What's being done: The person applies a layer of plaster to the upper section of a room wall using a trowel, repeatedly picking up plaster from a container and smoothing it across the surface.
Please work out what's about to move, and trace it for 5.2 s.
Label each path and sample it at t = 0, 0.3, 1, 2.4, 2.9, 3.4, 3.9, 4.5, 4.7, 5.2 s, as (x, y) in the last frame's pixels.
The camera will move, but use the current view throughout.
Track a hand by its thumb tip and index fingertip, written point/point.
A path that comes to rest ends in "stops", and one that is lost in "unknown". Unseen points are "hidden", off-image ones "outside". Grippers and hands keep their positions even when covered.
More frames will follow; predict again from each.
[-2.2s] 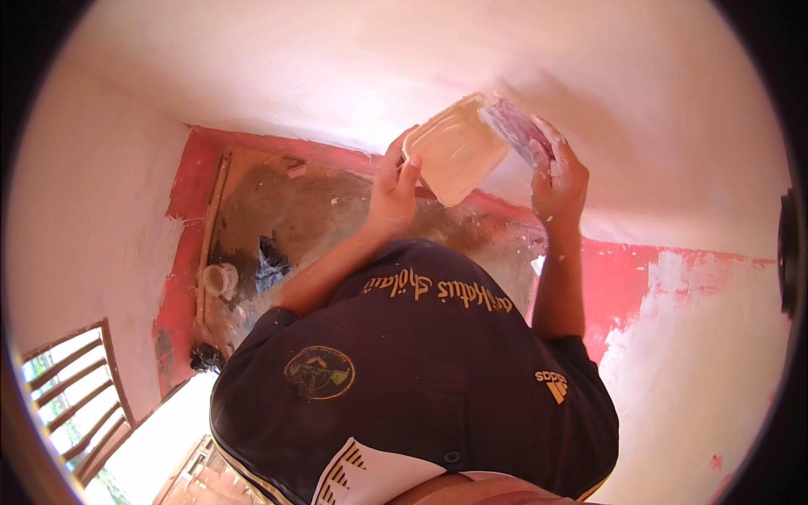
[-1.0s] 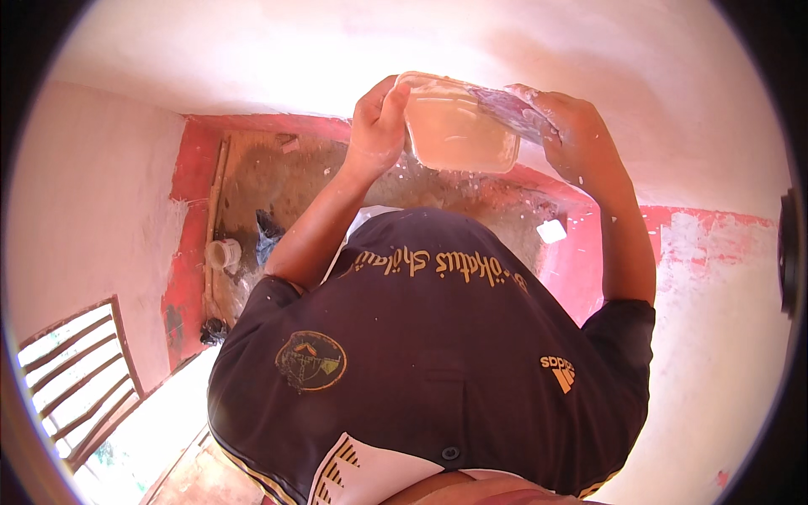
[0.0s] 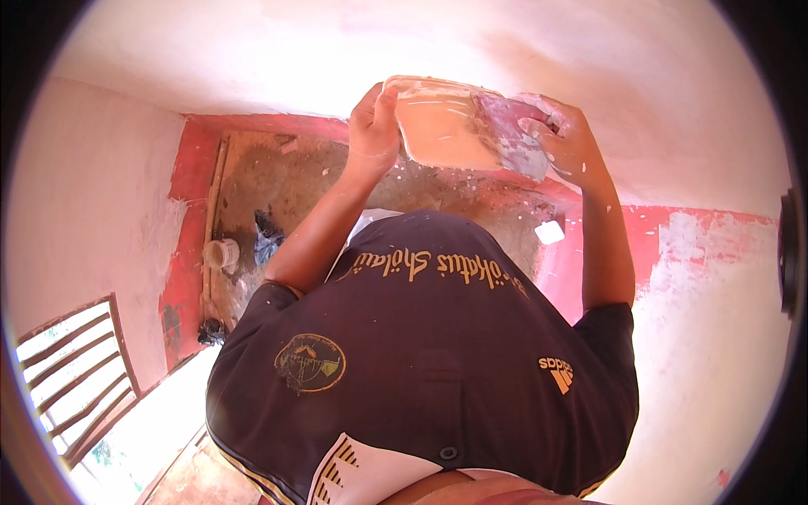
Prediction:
rectangular plastic plaster tub: (447, 124) (422, 105) (375, 128) (171, 123) (176, 122) (195, 112) (215, 109) (351, 81) (389, 82) (339, 62)
flat plastering scraper: (511, 133) (483, 111) (430, 127) (171, 111) (178, 108) (213, 100) (230, 101) (426, 65) (544, 80) (467, 4)
left hand: (389, 89)/(414, 88) (377, 71)/(398, 76) (327, 101)/(352, 99) (154, 109)/(170, 109) (157, 110)/(173, 110) (176, 97)/(193, 97) (193, 110)/(210, 99) (297, 78)/(321, 71) (340, 73)/(359, 71) (295, 56)/(311, 53)
right hand: (524, 124)/(514, 106) (500, 104)/(490, 84) (449, 122)/(442, 98) (171, 99)/(179, 81) (180, 103)/(187, 83) (219, 89)/(230, 71) (228, 117)/(244, 86) (421, 85)/(441, 69) (544, 96)/(550, 89) (443, 20)/(470, 7)

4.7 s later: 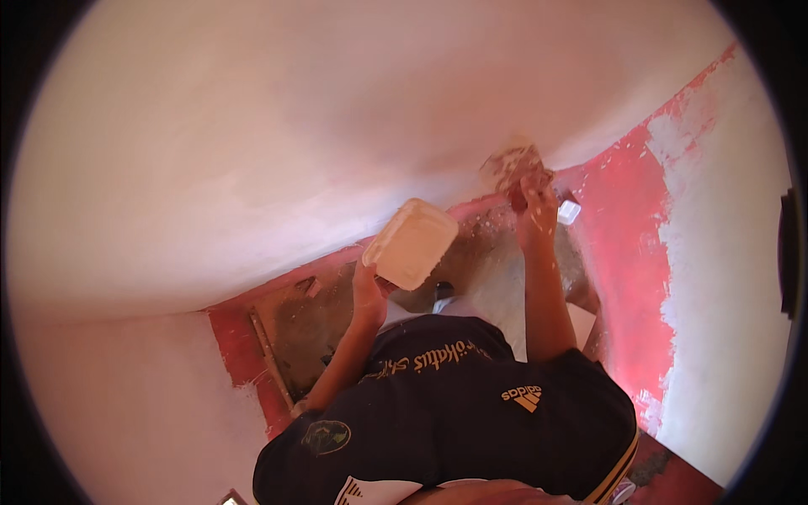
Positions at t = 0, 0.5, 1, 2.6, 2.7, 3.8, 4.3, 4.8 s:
rectangular plastic plaster tub: (410, 244) (357, 244) (305, 266) (227, 289) (226, 289) (217, 299) (210, 304) (210, 305)
flat plastering scraper: (514, 169) (421, 143) (389, 149) (319, 185) (291, 199) (257, 245) (249, 262) (253, 245)
left hand: (373, 261)/(380, 246) (324, 262)/(330, 249) (271, 277)/(281, 265) (207, 311)/(216, 296) (206, 310)/(215, 295) (199, 321)/(207, 309) (190, 324)/(200, 312) (191, 329)/(200, 317)
right hand: (522, 183)/(522, 172) (414, 169)/(426, 147) (385, 171)/(394, 156) (309, 213)/(320, 194) (294, 226)/(303, 206) (276, 259)/(275, 241) (264, 268)/(263, 249) (265, 263)/(261, 247)

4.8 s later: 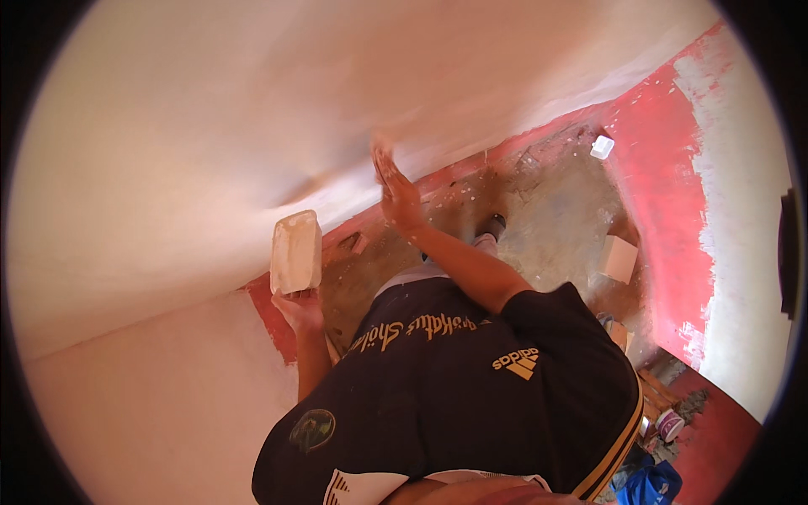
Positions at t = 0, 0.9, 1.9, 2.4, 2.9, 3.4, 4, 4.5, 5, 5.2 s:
rectangular plastic plaster tub: (295, 252) (284, 258) (306, 240) (335, 226) (422, 179) (481, 156) (393, 205) (296, 256) (284, 253) (302, 244)
flat plastering scraper: (381, 146) (462, 89) (511, 60) (607, 77) (587, 67) (560, 58) (517, 72) (567, 54) (532, 85) (497, 67)
left hand: (273, 290)/(281, 272) (262, 293)/(270, 277) (286, 276)/(291, 253) (310, 261)/(313, 239) (401, 215)/(395, 193) (478, 191)/(461, 171) (379, 246)/(374, 223) (277, 291)/(278, 266) (264, 288)/(270, 266) (278, 275)/(281, 254)
right hand: (396, 170)/(396, 146) (454, 119)/(462, 99) (497, 91)/(498, 81) (599, 84)/(603, 75) (593, 80)/(589, 63) (578, 81)/(572, 59) (521, 90)/(522, 69) (547, 71)/(552, 59) (514, 97)/(523, 81) (490, 84)/(494, 72)

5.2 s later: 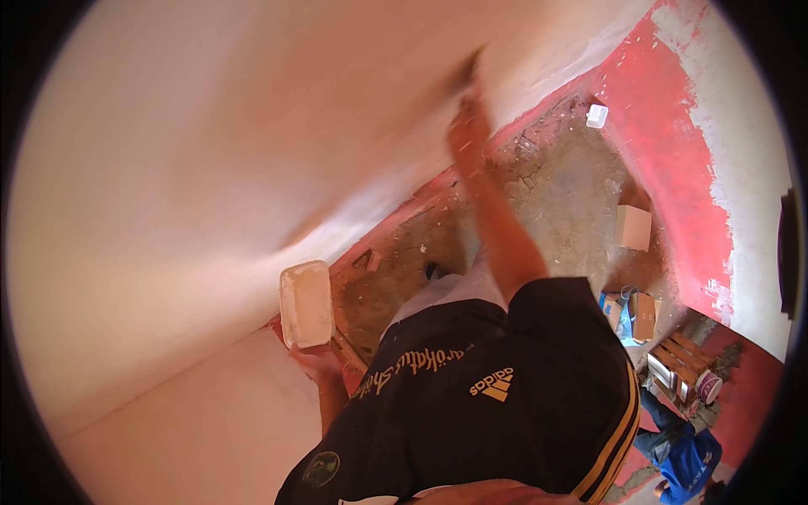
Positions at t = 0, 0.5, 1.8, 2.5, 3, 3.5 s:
rectangular plastic plaster tub: (307, 304) (310, 277) (290, 315) (290, 314) (302, 318) (314, 300)
flat plastering scraper: (476, 76) (530, 68) (374, 192) (467, 139) (424, 179) (384, 208)
left hand: (290, 342)/(290, 318) (290, 323)/(291, 297) (278, 351)/(273, 329) (277, 351)/(276, 327) (287, 351)/(284, 329) (297, 335)/(299, 309)
right hand: (472, 99)/(474, 82) (517, 87)/(517, 71) (390, 209)/(392, 184) (457, 162)/(464, 139) (424, 191)/(429, 166) (394, 215)/(391, 192)

